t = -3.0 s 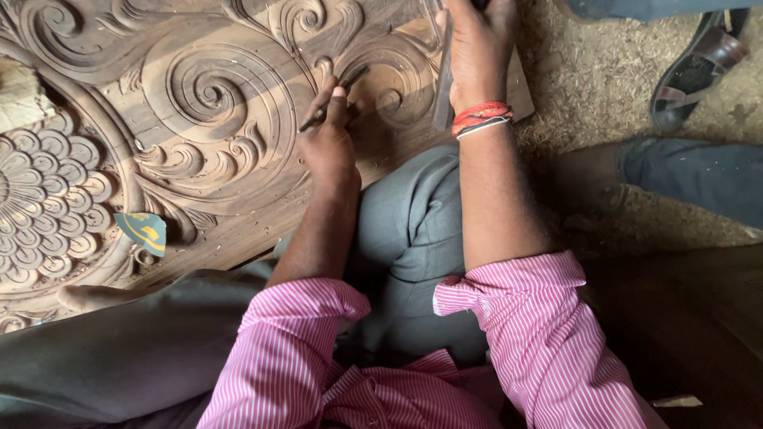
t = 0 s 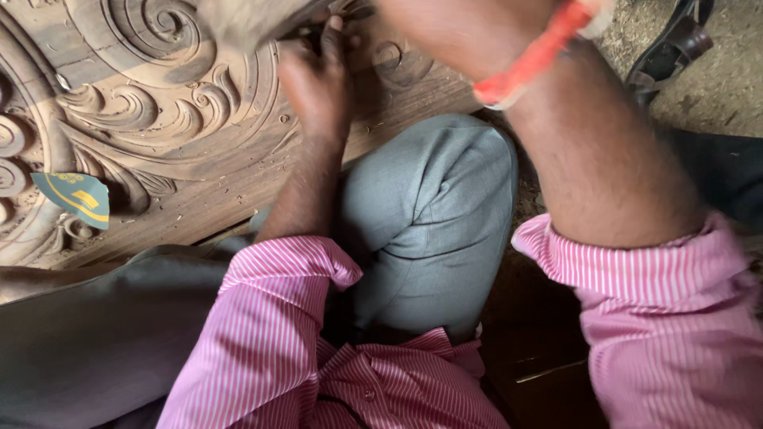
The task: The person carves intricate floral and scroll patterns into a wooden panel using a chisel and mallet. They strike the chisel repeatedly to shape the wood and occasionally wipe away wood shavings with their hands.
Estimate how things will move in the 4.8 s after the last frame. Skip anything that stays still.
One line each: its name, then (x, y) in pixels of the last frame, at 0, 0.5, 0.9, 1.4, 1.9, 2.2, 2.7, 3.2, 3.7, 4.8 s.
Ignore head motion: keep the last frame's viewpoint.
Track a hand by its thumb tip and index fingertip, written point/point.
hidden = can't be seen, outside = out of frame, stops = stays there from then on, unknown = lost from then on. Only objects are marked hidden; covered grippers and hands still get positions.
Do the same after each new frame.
dark wooden mallet stick: hidden (542, 90) (503, 108) (565, 183) (572, 267) (531, 250) (581, 189) (558, 171) (532, 176) (505, 169)
thin dark metal chisel: (328, 26) (287, 37) (195, 79) (74, 169) (265, 231) (434, 144) (499, 111) (483, 109) (479, 110) (465, 100)
left hand: (334, 18)/(331, 29) (313, 30)/(305, 20) (195, 65)/(189, 61) (32, 172)/outside (266, 330)/(235, 142) (432, 250)/(441, 212) (518, 126)/(507, 112) (502, 122)/(494, 122) (495, 123)/(486, 123) (494, 119)/(493, 109)

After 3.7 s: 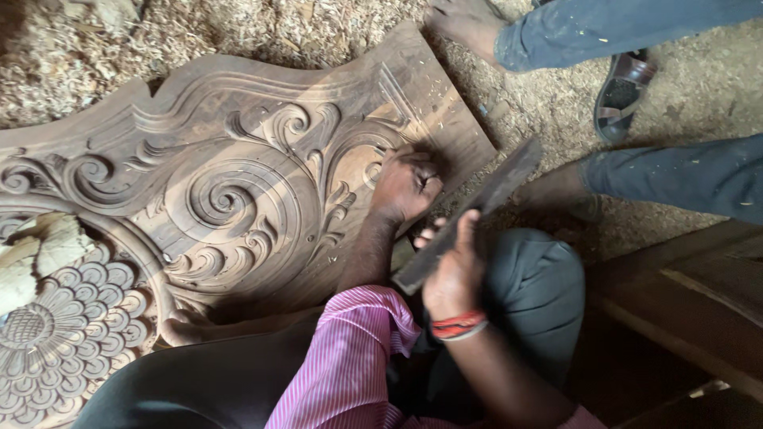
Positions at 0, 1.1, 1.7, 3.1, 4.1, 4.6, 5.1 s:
dark wooden mallet stick: (469, 214) (450, 214) (457, 213) (465, 207) (449, 201) stops
thin dark metal chisel: (420, 178) (410, 173) (413, 167) (405, 160) (402, 157) stops
left hand: (433, 184)/(428, 185) (433, 181)/(433, 174) (430, 177)/(434, 169) (432, 158)/(430, 160) (432, 149)/(427, 156) (431, 147)/(424, 150) (425, 144)/(417, 138)
right hand: (473, 217)/(449, 216) (452, 214)/(433, 215) (448, 212)/(431, 215) (457, 208)/(441, 213) (459, 201)/(444, 211) (456, 199)/(445, 206) (454, 196)/(443, 209)

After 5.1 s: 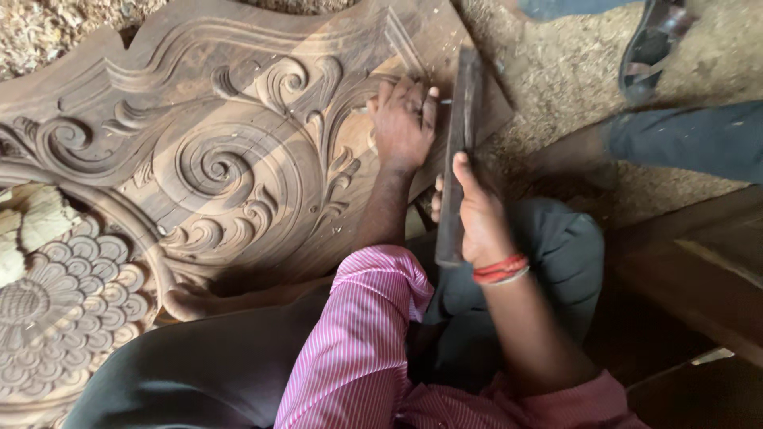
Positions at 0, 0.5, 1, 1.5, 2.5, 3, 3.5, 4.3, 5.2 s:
dark wooden mallet stick: (458, 155) (463, 153) (475, 162) (494, 173) (560, 84) (262, 73) (329, 55) (351, 16) (419, 7)
thin dark metal chisel: (405, 106) (406, 96) hidden hidden (305, 145) (309, 111) (316, 105) (334, 64) (392, 44)
left hand: (437, 90)/(427, 84) (422, 78)/(412, 80) (281, 163)/(296, 149) (307, 194)/(288, 190) (322, 133)/(308, 136) (324, 109)/(300, 107) (330, 97)/(309, 101) (358, 87)/(330, 70) (375, 60)/(380, 47)
right hand: (470, 151)/(455, 165) (466, 147)/(455, 159) (464, 155)/(461, 159) (473, 170)/(471, 171) (534, 137)/(528, 103) (328, 105)/(281, 38) (329, 70)/(265, 45) (375, 64)/outside (434, 54)/outside

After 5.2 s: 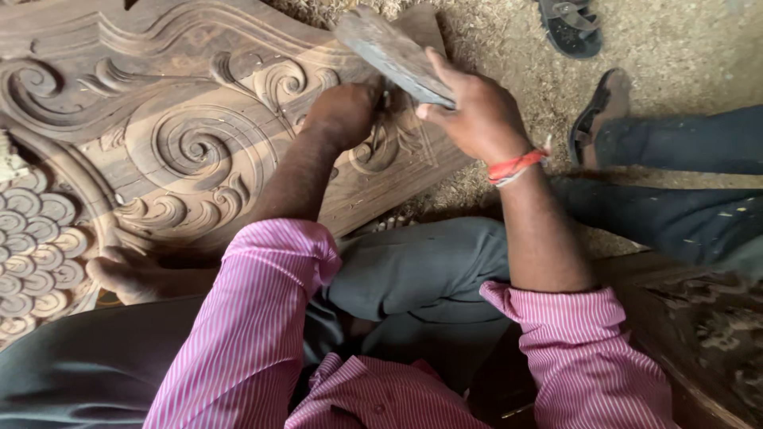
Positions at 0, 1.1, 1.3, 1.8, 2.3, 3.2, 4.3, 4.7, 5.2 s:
dark wooden mallet stick: (411, 66) (417, 115) (408, 118) (409, 127) (417, 117) (414, 125) (412, 127) (406, 125) (428, 123)
thin dark metal chisel: (384, 93) (249, 168) (258, 178) (261, 180) (262, 178) (266, 152) (248, 189) (242, 201) (241, 188)
left hand: (367, 104)/(372, 94) (251, 168)/(244, 158) (262, 178)/(258, 171) (264, 182)/(260, 175) (265, 184)/(264, 177) (279, 161)/(272, 158) (211, 198)/(212, 193) (236, 208)/(238, 220) (207, 161)/(184, 166)
right hand: (420, 105)/(436, 37) (410, 136)/(421, 130) (405, 145)/(421, 134) (407, 129)/(418, 113) (405, 132)/(395, 129) (406, 138)/(426, 119) (399, 137)/(424, 117) (393, 137)/(419, 117) (412, 141)/(424, 123)

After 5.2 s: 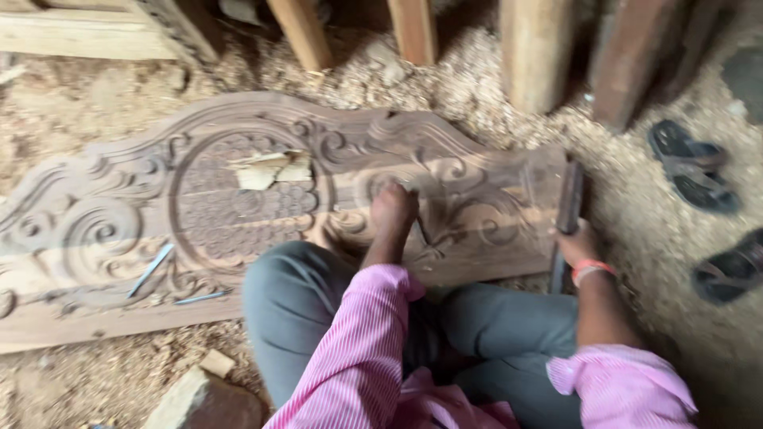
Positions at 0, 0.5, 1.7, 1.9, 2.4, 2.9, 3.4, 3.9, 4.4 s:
dark wooden mallet stick: (566, 226) (544, 230) (520, 224) (529, 227) (569, 220) stops
thin dark metal chisel: (416, 219) (400, 217) stops
left hand: (411, 191)/(395, 191) (193, 204)/(196, 202) (152, 299)/(144, 294) (155, 291)/(156, 290) (185, 220)/(189, 228) (374, 203)/(371, 212) (145, 86)/(193, 68) (159, 81)/(172, 97) (214, 198)/(206, 208)
right hand: (551, 229)/(564, 221) (544, 223)/(576, 218) (519, 222)/(545, 214) (523, 216)/(542, 210) (577, 194)/(579, 187) (603, 181)/(583, 177) (264, 341)/(258, 284) outside outside

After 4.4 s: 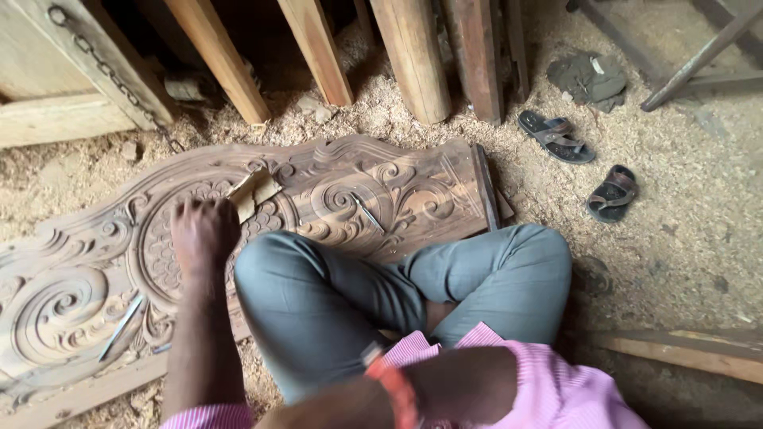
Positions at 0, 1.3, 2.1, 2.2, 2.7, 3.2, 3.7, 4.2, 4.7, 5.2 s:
thin dark metal chisel: (367, 212) (367, 212) (367, 212) (367, 212) (367, 212) (364, 209) (368, 201) (364, 197) (365, 197) (354, 197)
green and yellow sandpaper piece: hidden (309, 261) (309, 261) (320, 257) (406, 209) (391, 198) (391, 196) hidden hidden hidden
torn beige paper sheet: (253, 192) (253, 192) (284, 195) (269, 186) (202, 197) stops
left hand: (221, 199)/(212, 211) (209, 286)/(203, 284) (260, 200)/(257, 207) (254, 198)/(245, 207) (331, 213)/(334, 196) (366, 232)/(369, 219) (377, 237)/(376, 198) (378, 232)/(377, 196) stops
right hand: (260, 411)/(244, 394) (468, 190)/(464, 179) (341, 256)/(329, 248) (325, 256)/(316, 254) (410, 218)/(404, 219) (391, 208)/(391, 197) (383, 208)/(385, 192) (386, 206)/(384, 192) (379, 198)/(379, 184) (379, 197)/(381, 182)

